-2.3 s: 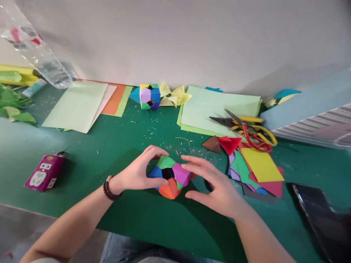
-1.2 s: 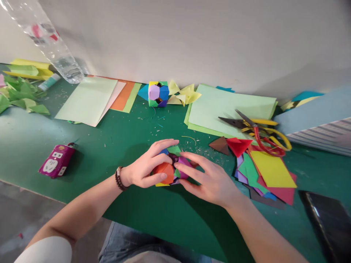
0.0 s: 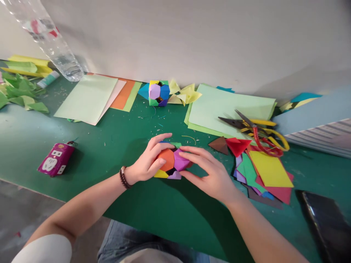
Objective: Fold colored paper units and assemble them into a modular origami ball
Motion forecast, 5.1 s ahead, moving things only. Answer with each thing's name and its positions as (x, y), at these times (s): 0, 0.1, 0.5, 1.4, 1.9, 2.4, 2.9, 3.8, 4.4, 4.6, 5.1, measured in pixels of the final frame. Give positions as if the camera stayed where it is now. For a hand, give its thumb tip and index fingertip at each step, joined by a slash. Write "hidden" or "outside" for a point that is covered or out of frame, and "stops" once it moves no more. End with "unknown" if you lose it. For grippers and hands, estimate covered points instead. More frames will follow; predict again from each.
multicolored modular origami ball: (171, 161) (171, 161) (169, 154) (174, 157) stops
left hand: (166, 164)/(175, 149) (169, 162)/(171, 145) (164, 151)/(162, 140) (173, 171)/(178, 156) (172, 170)/(178, 155) (171, 170)/(179, 156) (168, 170)/(177, 156) (173, 171)/(179, 156) (176, 175)/(180, 156) (175, 178)/(179, 157) (176, 182)/(180, 155)
right hand: (182, 169)/(177, 155) (182, 166)/(177, 152) (178, 155)/(179, 142) (180, 170)/(178, 157) (181, 168)/(178, 160) (181, 169)/(180, 162) (181, 169)/(180, 162) (179, 169)/(179, 158) (183, 169)/(177, 156) (183, 170)/(177, 159) (188, 167)/(184, 151)

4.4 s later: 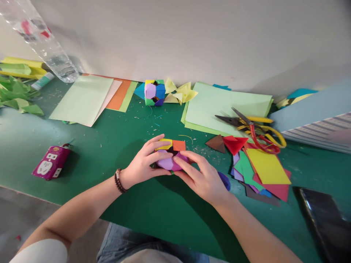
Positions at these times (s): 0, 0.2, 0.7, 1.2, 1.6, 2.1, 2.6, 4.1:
multicolored modular origami ball: (171, 156) (171, 157) (172, 157) (173, 157) (175, 156) (181, 188) (183, 182) (187, 164)
dark blue folded paper unit: (224, 180) (224, 180) (224, 180) (224, 180) (224, 180) (213, 174) (204, 168) (206, 150)
left hand: (172, 176)/(175, 157) (171, 179)/(175, 157) (172, 182)/(175, 155) (170, 183)/(174, 145) (171, 155)/(171, 137) (162, 177)/(161, 143) (173, 197)/(169, 154) (178, 156)/(176, 135)
right hand: (180, 169)/(172, 156) (179, 170)/(173, 159) (184, 167)/(179, 151) (178, 173)/(185, 142) (182, 169)/(185, 136) (198, 168)/(185, 157) (205, 173)/(197, 155) (181, 181)/(199, 142)

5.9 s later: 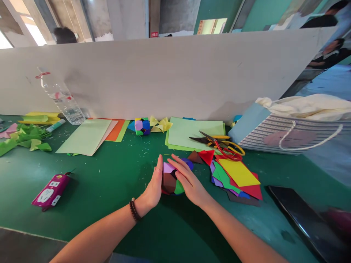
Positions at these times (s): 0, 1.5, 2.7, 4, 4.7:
multicolored modular origami ball: (172, 179) (174, 167) (175, 167) (172, 162) (179, 155)
left hand: (159, 169)/(162, 155) (176, 180)/(172, 158) (178, 179)/(173, 160) (170, 172)/(171, 177) (168, 169)/(169, 166)
right hand: (176, 172)/(167, 160) (174, 175)/(172, 181) (176, 168)/(179, 181) (178, 170)/(176, 173) (183, 167)/(181, 171)

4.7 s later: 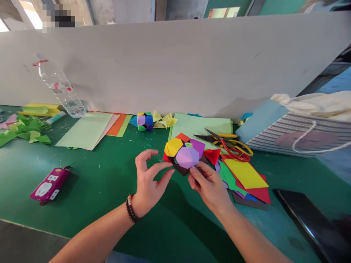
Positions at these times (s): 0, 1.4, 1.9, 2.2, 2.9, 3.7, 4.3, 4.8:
multicolored modular origami ball: (184, 153) (181, 164) (185, 169) (182, 169) (182, 165) (180, 162) (179, 165) (187, 176)
left hand: (172, 168)/(173, 165) (174, 175)/(175, 186) (178, 182)/(181, 187) (180, 182)/(181, 193) (176, 179)/(180, 187) (180, 173)/(182, 178) (180, 173)/(180, 184) (187, 189)/(186, 197)
right hand: (188, 166)/(185, 170) (206, 156)/(197, 154) (194, 157)/(186, 153) (190, 159)/(184, 153) (194, 160)/(189, 149) (193, 161)/(191, 147) (191, 164)/(188, 148) (195, 161)/(183, 153)

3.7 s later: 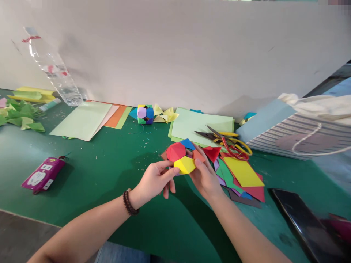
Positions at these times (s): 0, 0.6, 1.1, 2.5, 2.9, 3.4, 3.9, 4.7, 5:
multicolored modular origami ball: (180, 157) (179, 160) (186, 171) (189, 161) (186, 165) (179, 162) (175, 164) (176, 163) (179, 159)
left hand: (179, 168)/(181, 173) (180, 168)/(179, 179) (186, 185)/(184, 193) (180, 168)/(176, 160) (183, 181)/(178, 173) (167, 157)/(167, 149) (159, 167)/(163, 147) (163, 164)/(164, 149) (171, 167)/(173, 165)
right hand: (194, 157)/(192, 142) (192, 160)/(188, 144) (197, 157)/(183, 148) (201, 152)/(195, 145) (200, 153)/(191, 148) (190, 159)/(186, 149) (174, 172)/(186, 149) (176, 168)/(189, 149) (183, 163)/(193, 146)

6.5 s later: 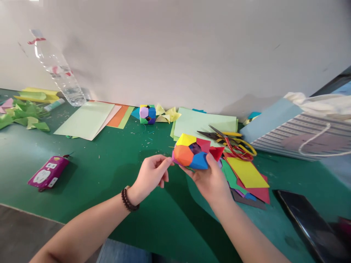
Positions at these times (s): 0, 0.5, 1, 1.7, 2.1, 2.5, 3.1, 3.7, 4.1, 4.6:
multicolored modular origami ball: (191, 152) (191, 153) (186, 157) (185, 161) (185, 162) (184, 162) (183, 162) (184, 164) (185, 159) (182, 164)
left hand: (173, 159)/(174, 168) (178, 163)/(182, 172) (173, 161)/(165, 172) (181, 165)/(178, 175) (176, 161)/(168, 171) (172, 158)/(162, 176) (170, 158)/(163, 172) (167, 161)/(161, 172) (169, 152)/(165, 161) (176, 173)/(178, 169)
right hand: (205, 151)/(197, 146) (210, 156)/(194, 147) (206, 174)/(193, 142) (193, 164)/(191, 142) (192, 166)/(192, 141) (191, 168)/(192, 141) (188, 168)/(189, 142) (187, 165)/(185, 142) (189, 157)/(187, 141) (183, 160)/(180, 147)

